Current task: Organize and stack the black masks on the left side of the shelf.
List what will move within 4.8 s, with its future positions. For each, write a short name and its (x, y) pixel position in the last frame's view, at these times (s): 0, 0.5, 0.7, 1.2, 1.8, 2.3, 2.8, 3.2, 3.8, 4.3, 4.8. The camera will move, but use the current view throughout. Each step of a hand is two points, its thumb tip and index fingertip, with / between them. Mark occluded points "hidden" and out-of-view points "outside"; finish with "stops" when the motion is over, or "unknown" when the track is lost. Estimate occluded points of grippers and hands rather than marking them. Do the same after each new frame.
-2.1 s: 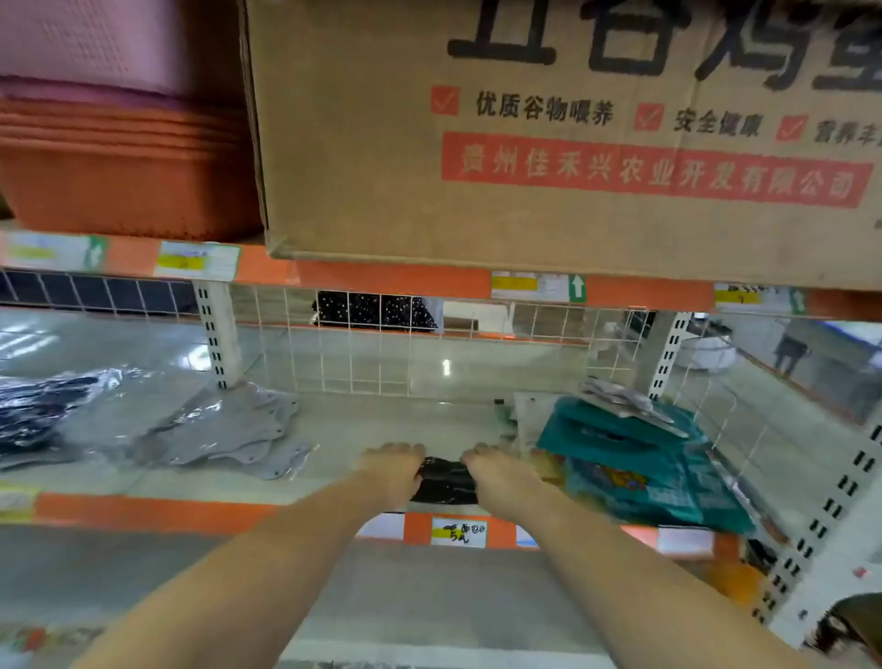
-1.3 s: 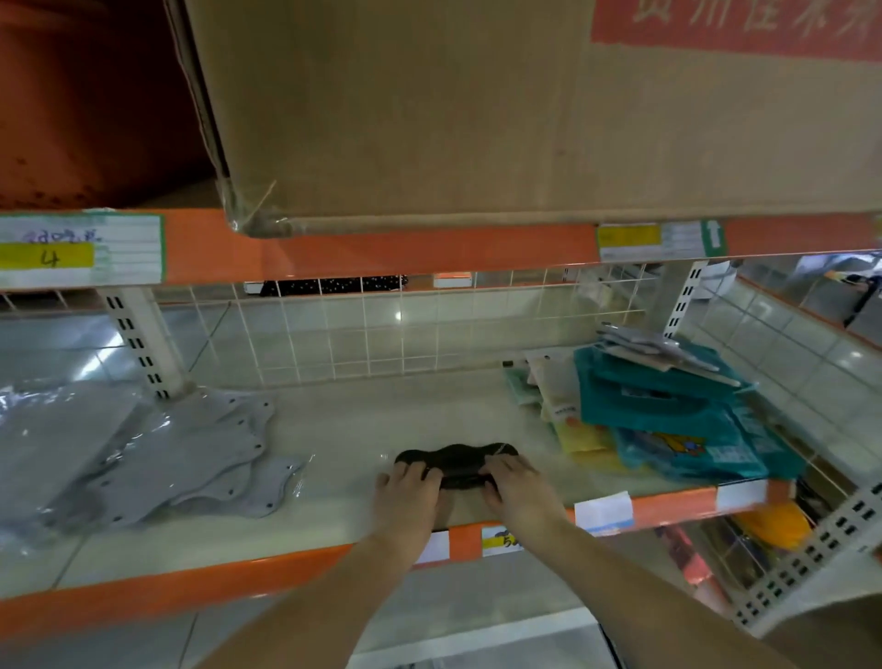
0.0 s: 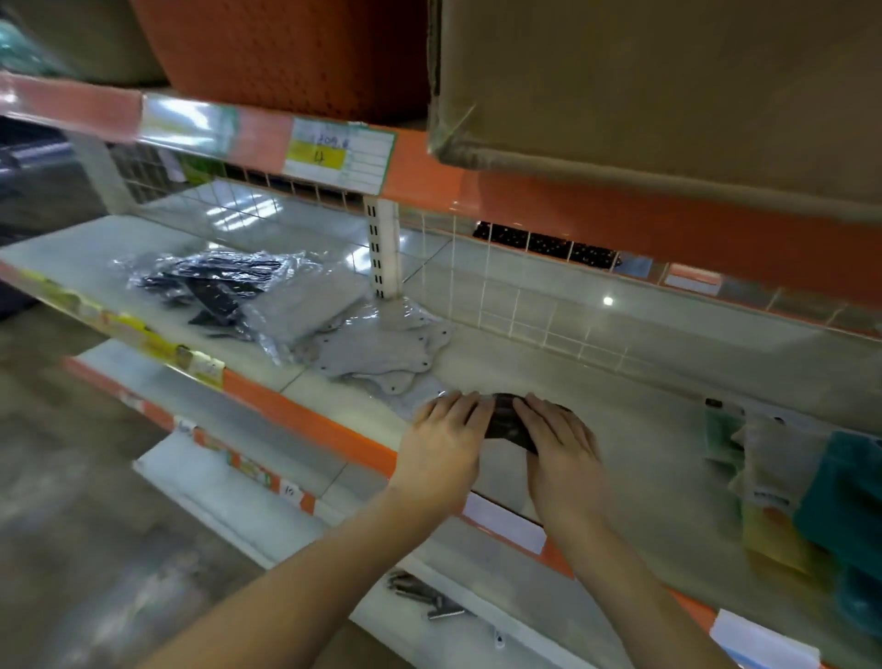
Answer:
black mask in clear wrapper: (504, 419) (327, 402) (250, 381) (76, 342) (35, 300) (16, 266) (60, 241) (89, 242) (115, 230) (122, 224) (121, 223)
left hand: (469, 432)/(485, 412) (287, 417)/(301, 393) (210, 393)/(228, 372) (21, 349)/(50, 333) outside/(15, 303) outside (17, 261)/(30, 241) (37, 252)/(58, 247) (92, 235)/(108, 225) (101, 231)/(121, 224) (100, 224)/(114, 227)
right hand: (537, 444)/(524, 404) (359, 433)/(333, 388) (281, 401)/(254, 366) (98, 351)/(82, 330) (52, 300)/(28, 291) (22, 277)/(10, 263) (62, 257)/(50, 238) (90, 242)/(89, 238) (87, 235)/(98, 231) (86, 224)/(106, 220) (98, 235)/(117, 224)

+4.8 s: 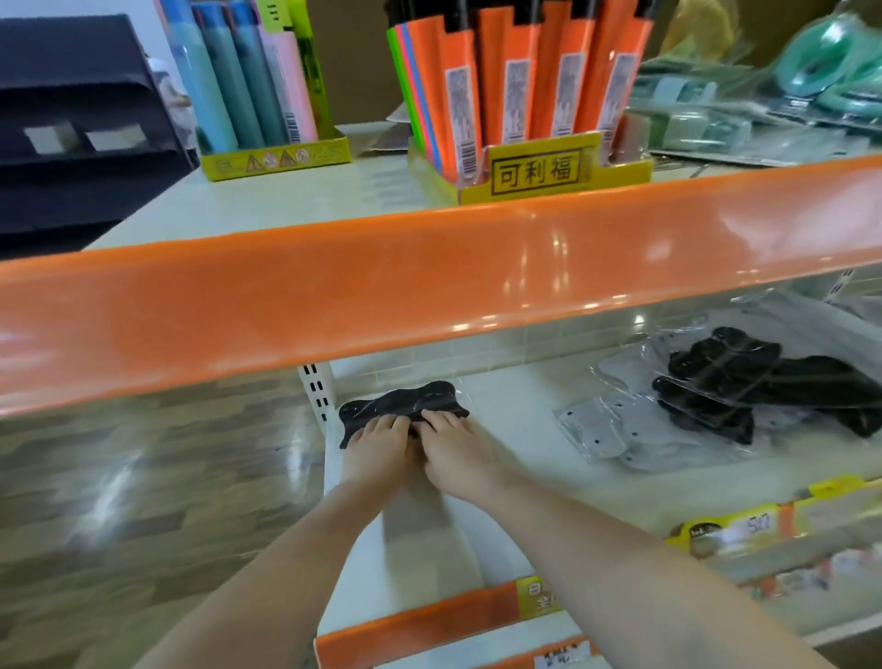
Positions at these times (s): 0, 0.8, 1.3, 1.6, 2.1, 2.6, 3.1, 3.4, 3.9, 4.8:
black mask in clear wrapper: (719, 370) (719, 370) (714, 374) (719, 382) (720, 392) (666, 406) (593, 420) (508, 413) (413, 414) (403, 417)
left hand: (410, 429)/(408, 423) (687, 417)/(686, 394) (727, 439)/(704, 430) (731, 438)/(713, 428) (724, 425)/(719, 422) (667, 423)/(678, 417) (539, 453)/(562, 437) (443, 449)/(467, 426) (363, 460)/(375, 433) (371, 434)/(380, 407)
right hand: (427, 447)/(417, 415) (716, 426)/(699, 397) (717, 460)/(721, 413) (731, 435)/(729, 423) (741, 440)/(728, 429) (724, 432)/(709, 415) (646, 401)/(645, 407) (557, 421)/(557, 414) (461, 415)/(448, 404) (440, 455)/(443, 431)

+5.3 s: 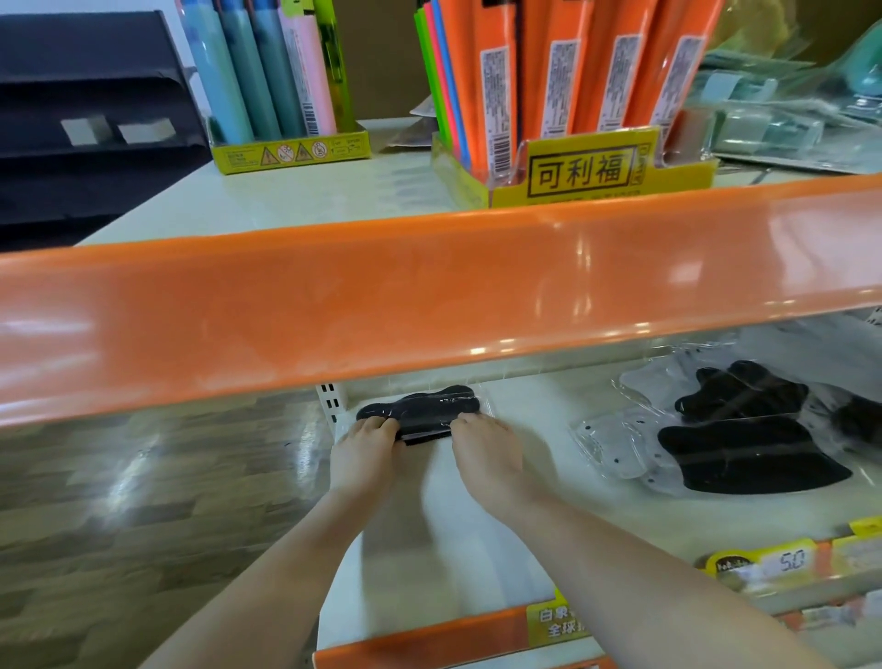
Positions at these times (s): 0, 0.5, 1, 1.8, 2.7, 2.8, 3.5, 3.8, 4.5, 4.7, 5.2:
black mask in clear wrapper: (420, 415) (417, 416) (442, 423) (442, 423) (442, 423) (442, 423) (442, 423) (442, 423) hidden hidden hidden
black mask in clear wrapper: (751, 457) (751, 457) (751, 457) (749, 456) (743, 438) (724, 437) (494, 417) (460, 400) (422, 430) stops
left hand: (393, 434)/(395, 422) (407, 439)/(399, 432) (575, 464)/(573, 448) (728, 535)/(727, 487) (716, 460)/(718, 446) (688, 468)/(700, 448) (467, 441)/(476, 422) (416, 415)/(431, 385) (406, 484)/(416, 472) (405, 480)/(404, 465) (413, 460)/(403, 462)
right hand: (478, 437)/(461, 428) (444, 439)/(447, 419) (594, 432)/(579, 401) (769, 546)/(759, 485) (762, 477)/(771, 462) (744, 473)/(752, 458) (554, 441)/(529, 419) (510, 425)/(481, 388) (481, 467)/(460, 444) (472, 449)/(453, 428) (461, 432)/(452, 413)

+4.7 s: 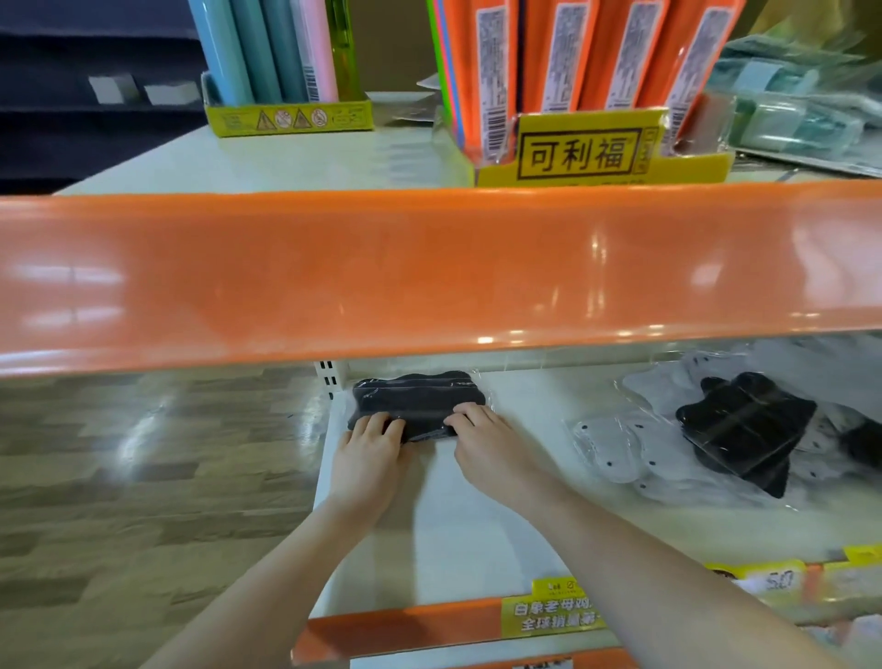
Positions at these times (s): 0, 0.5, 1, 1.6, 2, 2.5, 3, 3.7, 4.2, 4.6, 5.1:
black mask in clear wrapper: (744, 421) (744, 421) (744, 421) (746, 416) (745, 424) (762, 453) (724, 451) (603, 424) (459, 407) (428, 419) (419, 417)
left hand: (396, 462)/(396, 447) (405, 443)/(396, 444) (556, 436)/(554, 438) (746, 478)/(718, 459) (729, 498)/(717, 471) (732, 482)/(728, 478) (701, 471)/(704, 476) (577, 435)/(604, 412) (435, 415)/(436, 408) (386, 445)/(402, 423) (400, 454)/(398, 451)
right hand: (465, 437)/(448, 415) (454, 420)/(448, 400) (605, 416)/(590, 399) (770, 455)/(742, 406) (758, 483)/(751, 463) (747, 492)/(754, 485) (773, 488)/(772, 457) (641, 479)/(628, 425) (527, 462)/(489, 421) (489, 435)/(453, 405) (445, 435)/(443, 420)

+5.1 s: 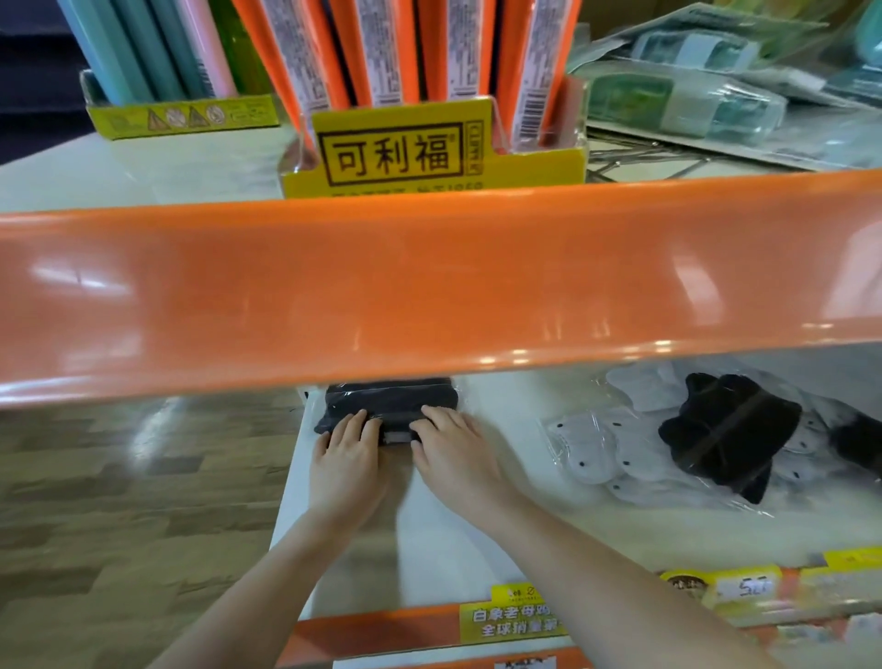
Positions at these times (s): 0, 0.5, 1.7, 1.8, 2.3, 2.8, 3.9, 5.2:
black mask in clear wrapper: (730, 426) (730, 426) (728, 420) (722, 421) (724, 430) (722, 440) (585, 431) (397, 428)
left hand: (369, 455)/(371, 451) (375, 446)/(380, 421) (726, 500)/(719, 479) (728, 511)/(721, 487) (726, 508)/(714, 488) (708, 527)/(710, 492) (546, 433)/(547, 426) (355, 484)/(364, 457)
right hand: (415, 436)/(416, 420) (426, 443)/(422, 424) (741, 496)/(738, 455) (723, 506)/(737, 458) (726, 509)/(726, 477) (737, 508)/(733, 498) (657, 452)/(645, 448) (452, 446)/(445, 422)

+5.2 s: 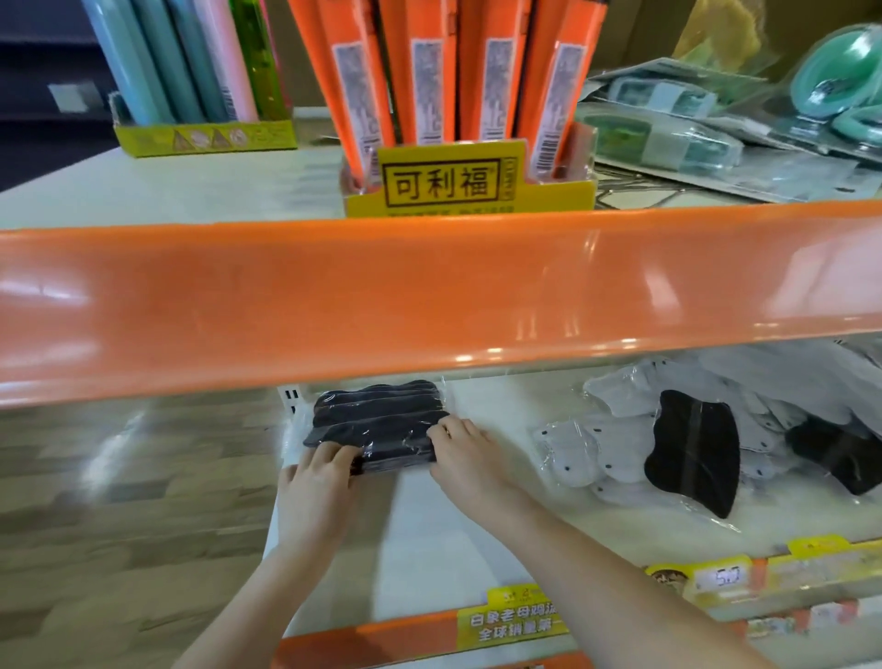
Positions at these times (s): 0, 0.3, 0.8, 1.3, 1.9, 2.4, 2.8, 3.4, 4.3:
black mask in clear wrapper: (693, 452) (693, 452) (693, 452) (693, 452) (687, 441) (684, 446) (688, 437) (657, 447) (539, 441)
left hand: (344, 497)/(354, 470) (340, 478)/(345, 462) (391, 483)/(379, 472) (526, 472)/(533, 454) (689, 498)/(679, 485) (686, 492)/(676, 480) (699, 492)/(685, 478) (631, 470)/(630, 469) (490, 461)/(507, 449)
right hand: (442, 456)/(433, 432) (438, 462)/(425, 440) (414, 459)/(409, 431) (540, 441)/(519, 423) (709, 487)/(685, 458) (713, 497)/(681, 445) (716, 492)/(683, 463) (712, 477)/(722, 473) (613, 454)/(607, 457)

